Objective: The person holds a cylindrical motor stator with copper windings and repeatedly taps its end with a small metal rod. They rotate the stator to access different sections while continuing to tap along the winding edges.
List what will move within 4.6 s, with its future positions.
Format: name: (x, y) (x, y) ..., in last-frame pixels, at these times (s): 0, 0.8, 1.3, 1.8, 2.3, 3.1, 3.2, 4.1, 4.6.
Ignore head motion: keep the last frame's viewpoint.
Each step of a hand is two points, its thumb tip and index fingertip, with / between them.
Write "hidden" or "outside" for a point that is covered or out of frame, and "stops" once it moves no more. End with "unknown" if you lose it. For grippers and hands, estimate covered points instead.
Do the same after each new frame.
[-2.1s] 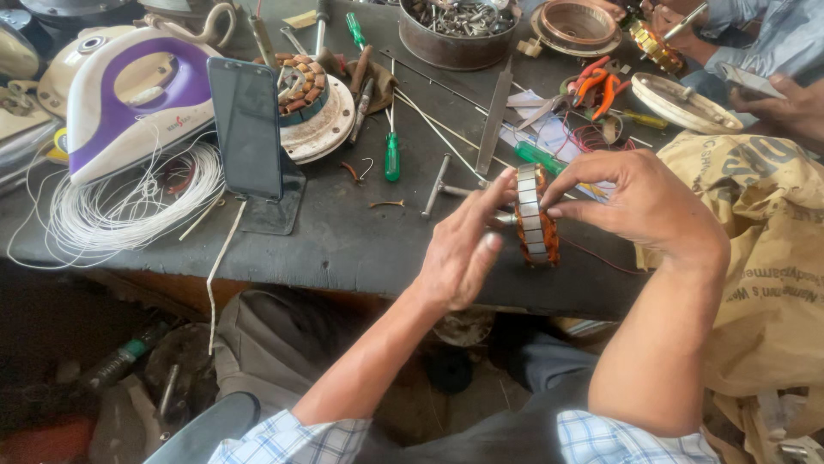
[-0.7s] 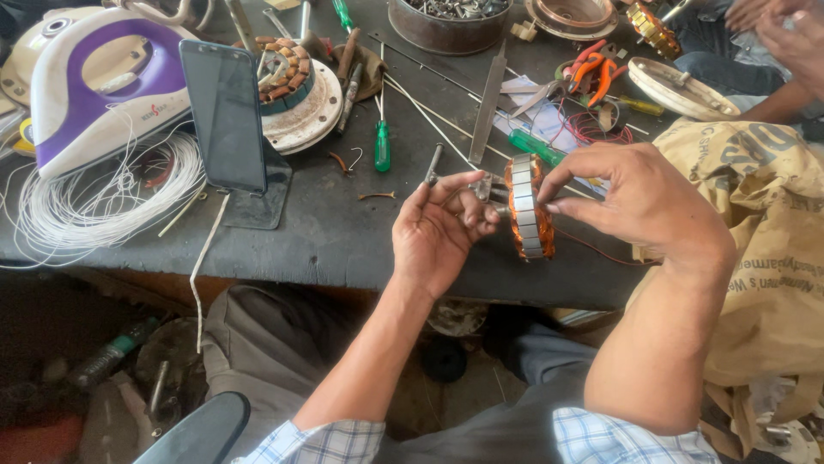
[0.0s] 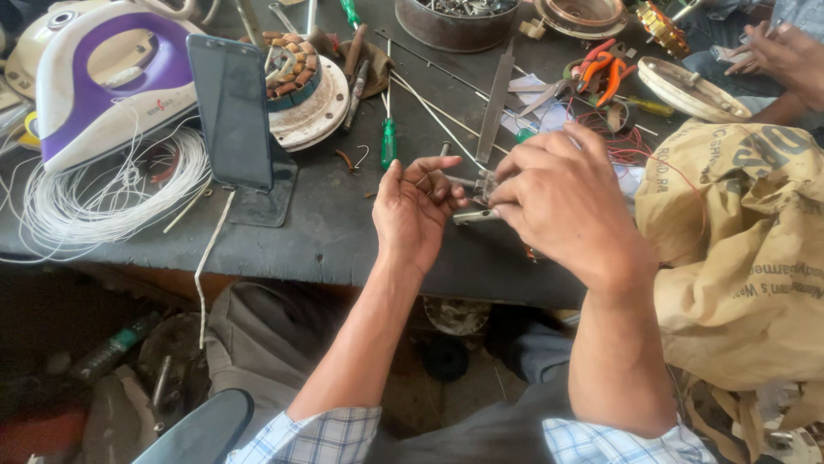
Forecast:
motor stator with copper windings: (530, 232) (539, 226) (539, 221) (537, 213) (537, 211) (538, 211) (537, 210) (543, 237) (540, 229)
left hand: (395, 159)/(454, 161) (507, 210)/(483, 159) (516, 212)/(491, 160) (518, 208)/(486, 157) (514, 205)/(486, 162) (419, 171)/(480, 165) (419, 167)/(478, 166) (448, 203)/(461, 163) (510, 214)/(486, 159)
right hand: (497, 206)/(495, 203) (486, 197)/(484, 184) (501, 176)/(493, 171) (548, 167)/(543, 162) (549, 163)/(545, 155) (568, 217)/(561, 198) (569, 216)/(562, 196) (495, 207)/(486, 197) (495, 203)/(488, 189)

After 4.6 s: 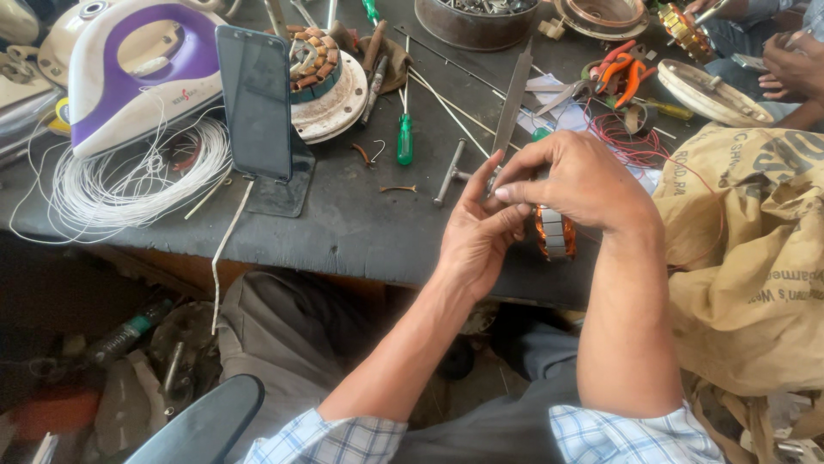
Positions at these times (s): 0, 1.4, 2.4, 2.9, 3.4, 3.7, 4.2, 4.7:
motor stator with copper windings: (554, 224) (553, 204) (554, 215) (556, 229) (554, 216) (552, 208) stops
left hand: (524, 209)/(500, 153) (477, 171)/(493, 139) (474, 161)/(490, 145) (498, 199)/(496, 153) (530, 198)/(505, 152) (531, 197)/(510, 153) (527, 188)/(498, 119) (535, 214)/(496, 121)
right hand: (509, 198)/(502, 184) (582, 204)/(574, 188) (532, 189)/(533, 169) (503, 191)/(495, 181) (509, 176)/(500, 165) (561, 162)/(560, 153) (581, 188)/(577, 177) (579, 195)/(574, 184)

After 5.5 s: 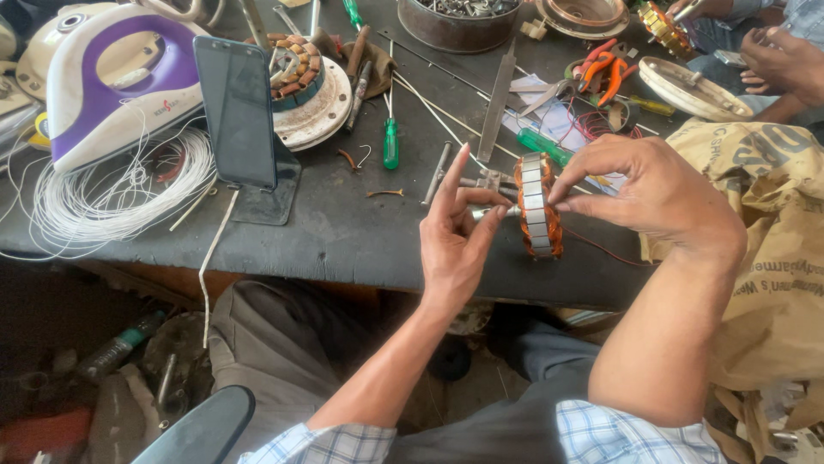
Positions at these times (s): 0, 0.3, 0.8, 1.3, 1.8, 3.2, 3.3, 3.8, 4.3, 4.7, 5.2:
motor stator with copper windings: (537, 206) (538, 207) (539, 226) (538, 219) (541, 209) (538, 202) (538, 201) (539, 219) (542, 209) stops
left hand: (502, 212)/(460, 145) (483, 205)/(451, 131) (468, 197)/(437, 125) (479, 207)/(428, 139) (519, 199)/(480, 154) (467, 180)/(487, 164) (459, 172)/(476, 152) (458, 182)/(458, 153) (519, 199)/(499, 153) (513, 195)/(500, 149) (482, 191)/(499, 160)
right hand: (571, 213)/(560, 194) (566, 211)/(559, 189) (509, 202)/(508, 184) (487, 199)/(484, 185) (505, 163)/(504, 153) (566, 184)/(566, 172) (548, 174)/(548, 161) (481, 194)/(474, 181) (514, 162)/(511, 153) (566, 180)/(573, 171) (561, 215)/(559, 200)

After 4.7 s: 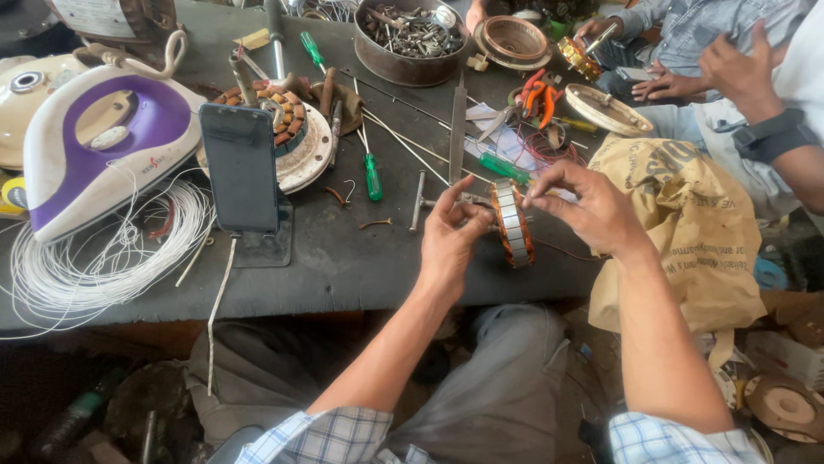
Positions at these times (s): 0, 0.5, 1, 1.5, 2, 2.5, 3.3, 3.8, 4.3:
motor stator with copper windings: (512, 224) (511, 224) (514, 245) (510, 232) (511, 224) (512, 228) (512, 223) (512, 239) (512, 234)
left hand: (490, 217)/(471, 177) (465, 215)/(474, 187) (441, 205)/(445, 183) (484, 220)/(462, 185) (494, 224)/(472, 177) (495, 222)/(466, 170) (465, 214)/(473, 183) (440, 210)/(449, 189) (462, 220)/(449, 191)
right hand: (533, 203)/(536, 196) (532, 231)/(530, 220) (480, 227)/(479, 217) (469, 210)/(464, 199) (539, 201)/(538, 193) (511, 206)/(508, 195) (535, 230)/(538, 217) (490, 217)/(490, 202) (470, 216)/(467, 205)

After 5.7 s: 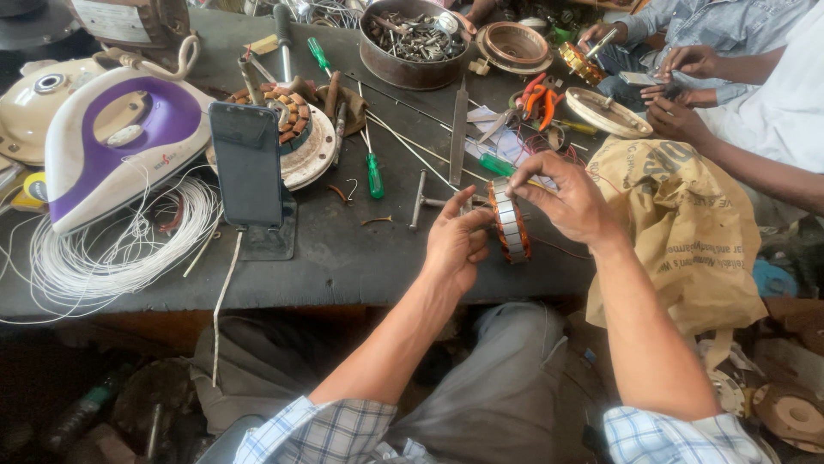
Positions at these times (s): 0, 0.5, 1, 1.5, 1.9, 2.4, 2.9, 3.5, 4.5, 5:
motor stator with copper windings: (510, 220) (508, 218) (507, 220) (512, 242) (508, 230) (506, 222) stops
left hand: (488, 214)/(472, 186) (467, 204)/(466, 176) (448, 211)/(458, 189) (431, 198)/(443, 177) (480, 213)/(453, 184) (490, 216)/(465, 180) (495, 228)/(485, 186) (458, 218)/(448, 167) (491, 211)/(455, 165) (497, 213)/(461, 168)
right hand: (514, 189)/(516, 183) (525, 221)/(532, 212) (528, 220)/(529, 209) (474, 222)/(475, 213) (468, 202)/(466, 193) (525, 206)/(519, 199) (531, 222)/(528, 209) (528, 205)/(527, 193) (472, 199)/(470, 187) (521, 210)/(520, 203)

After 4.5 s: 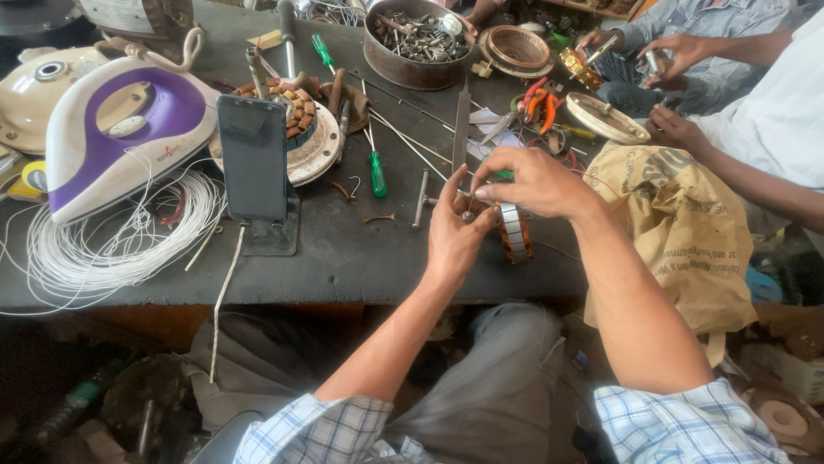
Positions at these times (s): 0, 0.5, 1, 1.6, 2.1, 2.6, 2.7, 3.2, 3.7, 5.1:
left hand: (499, 209)/(464, 163) (505, 211)/(471, 166) (497, 223)/(485, 175) (483, 231)/(483, 175) (445, 212)/(445, 152) (491, 221)/(452, 175) (494, 214)/(461, 175) (500, 210)/(465, 166) (498, 223)/(476, 176) (461, 208)/(433, 158)
right hand: (481, 197)/(479, 185) (529, 209)/(528, 202) (535, 220)/(535, 208) (536, 222)/(538, 215) (489, 218)/(489, 201) (474, 210)/(468, 200) (475, 208)/(471, 198) (523, 183)/(524, 177) (536, 204)/(538, 194) (485, 219)/(476, 209)

